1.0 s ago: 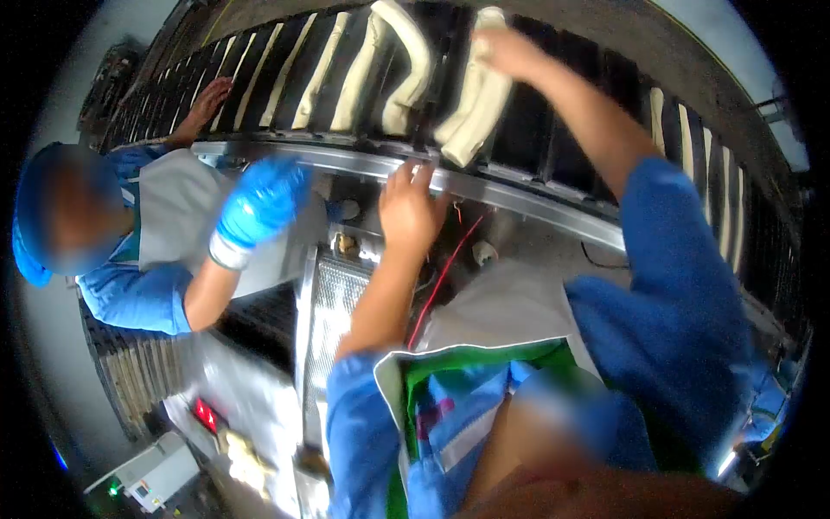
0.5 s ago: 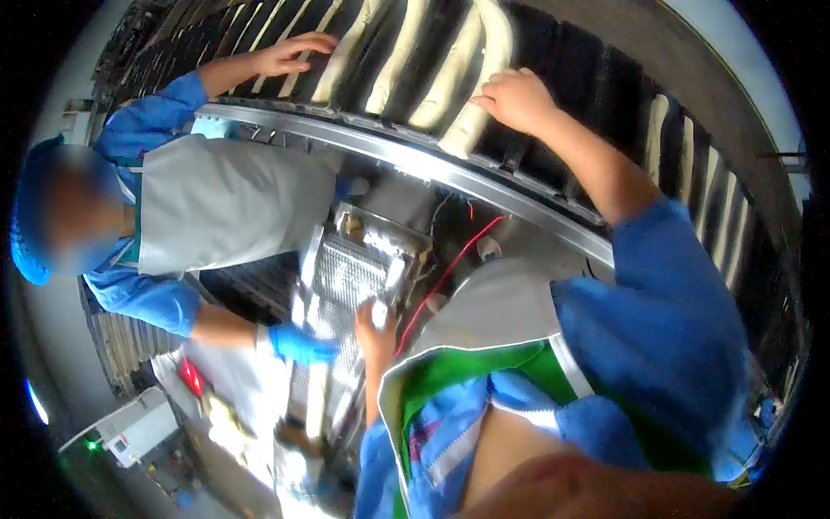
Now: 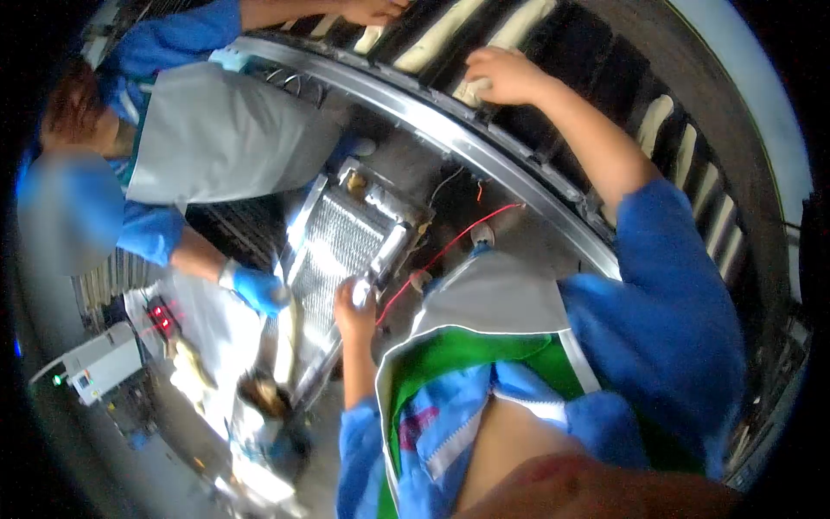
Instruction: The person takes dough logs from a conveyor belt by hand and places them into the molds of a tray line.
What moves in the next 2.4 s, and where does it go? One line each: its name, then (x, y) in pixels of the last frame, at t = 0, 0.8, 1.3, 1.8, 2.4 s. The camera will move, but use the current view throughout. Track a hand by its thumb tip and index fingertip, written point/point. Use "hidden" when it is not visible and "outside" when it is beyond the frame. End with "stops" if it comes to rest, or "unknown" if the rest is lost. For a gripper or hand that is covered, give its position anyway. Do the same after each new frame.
pale dough log: (508, 39) (630, 142) (684, 222) stops
long pale dough log: hidden (280, 376) (285, 352) (211, 415) (703, 392)
left hand: (369, 288)/(360, 276) (288, 383)/(272, 375) (283, 366)/(271, 357) (135, 465)/(120, 442) (679, 483)/(705, 484)
right hand: (481, 84)/(478, 68) (337, 323)/(324, 315) (417, 283)/(409, 269) (648, 310)/(661, 295) (743, 257)/(720, 226)

